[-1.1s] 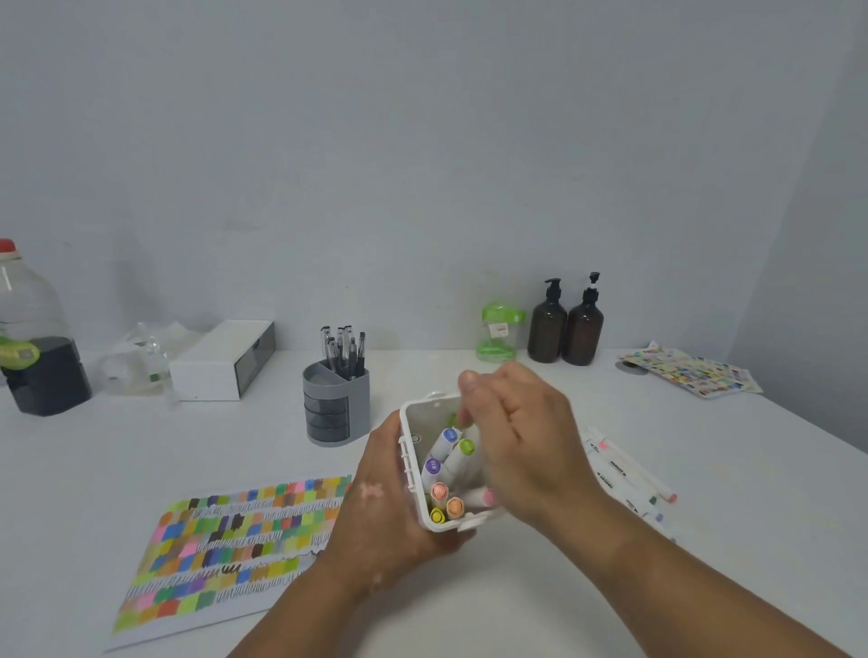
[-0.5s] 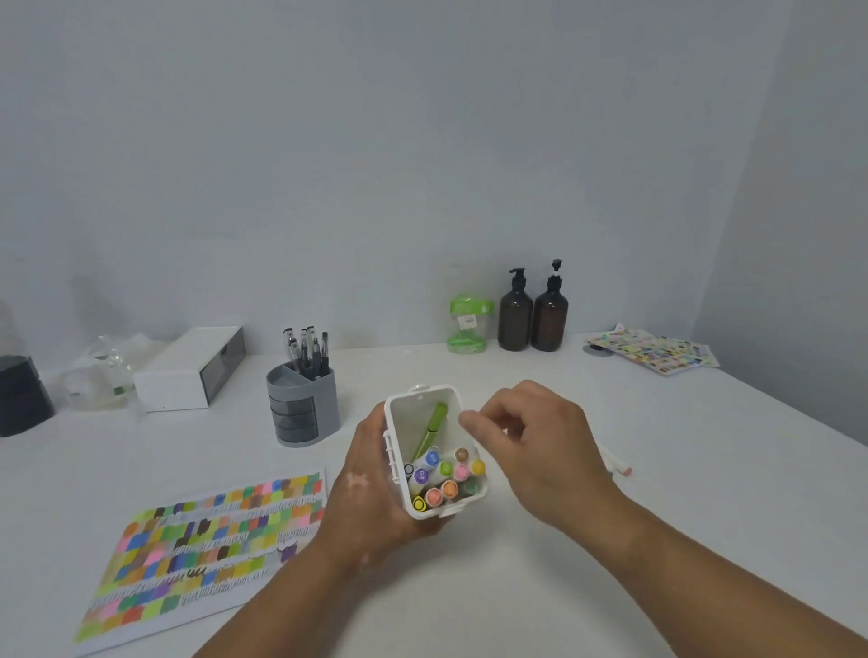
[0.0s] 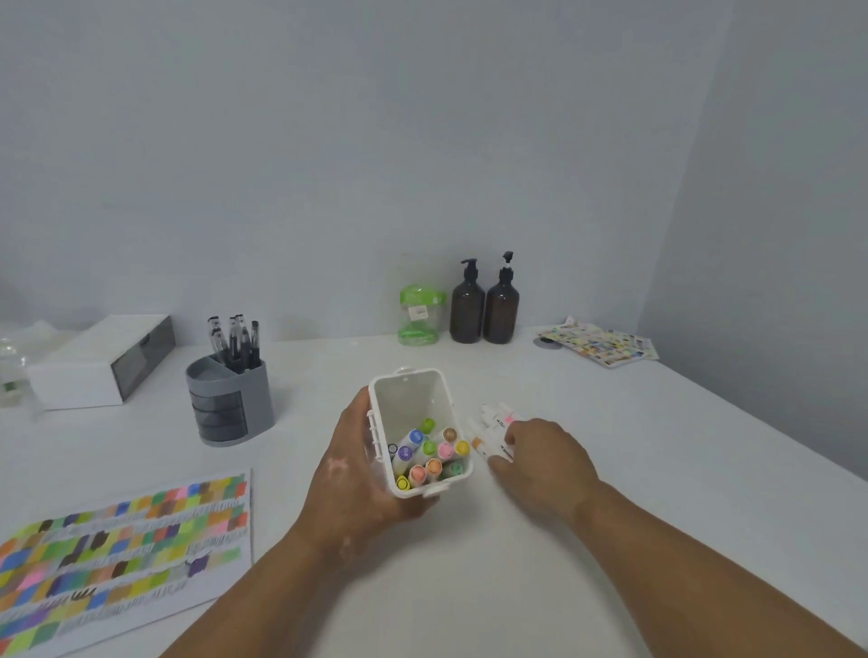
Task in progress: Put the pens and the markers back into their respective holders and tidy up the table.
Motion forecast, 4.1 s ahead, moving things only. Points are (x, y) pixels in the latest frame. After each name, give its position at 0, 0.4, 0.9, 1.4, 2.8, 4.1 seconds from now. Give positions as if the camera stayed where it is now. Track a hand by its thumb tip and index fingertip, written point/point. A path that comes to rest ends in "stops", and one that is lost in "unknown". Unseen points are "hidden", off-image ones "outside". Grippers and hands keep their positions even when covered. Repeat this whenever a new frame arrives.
bunch of white markers with brown, pink and yellow caps: (452, 449) (443, 448) (449, 460) (446, 460) (467, 455) (442, 433)
bunch of white markers with yellow and lilac caps: (488, 442) (489, 396) (489, 309) (398, 350) (427, 427) (394, 407)
bunch of white markers with coral, green and purple caps: (502, 418) (502, 418) (502, 418) hidden (500, 426) (413, 396)
left hand: (441, 504)/(394, 390) (437, 501)/(396, 394) (433, 516)/(394, 392) (436, 511)/(389, 393) (454, 505)/(416, 392) (437, 491)/(395, 390)
right hand: (496, 455)/(509, 455) (488, 466)/(482, 462) (476, 283)/(467, 306) (371, 358)/(380, 378) (517, 451)/(505, 438) (384, 359)/(392, 351)

